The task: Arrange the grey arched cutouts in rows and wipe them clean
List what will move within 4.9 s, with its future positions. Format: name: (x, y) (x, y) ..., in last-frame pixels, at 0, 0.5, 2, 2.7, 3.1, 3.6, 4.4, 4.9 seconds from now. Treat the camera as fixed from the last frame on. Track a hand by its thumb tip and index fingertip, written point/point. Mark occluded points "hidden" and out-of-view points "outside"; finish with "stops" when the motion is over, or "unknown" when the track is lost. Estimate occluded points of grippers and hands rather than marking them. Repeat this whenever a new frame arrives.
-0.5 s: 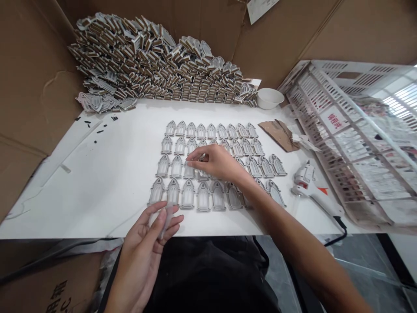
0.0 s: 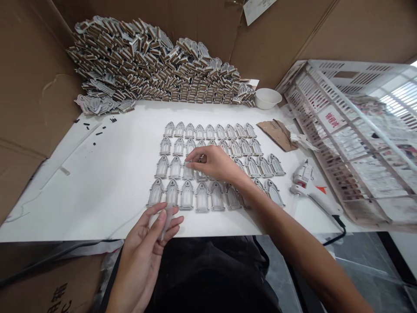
small stack of translucent white sheets: (166, 223) (166, 221) (182, 206) stops
left hand: (169, 212)/(162, 204) (171, 210)/(164, 203) (192, 201)/(183, 196) stops
right hand: (188, 165)/(186, 164) (186, 167)/(186, 159) (195, 155)/(192, 156) (194, 155)/(192, 154) (191, 156)/(187, 159) (187, 159)/(185, 163) (201, 166)/(200, 165) (200, 166)/(199, 165)

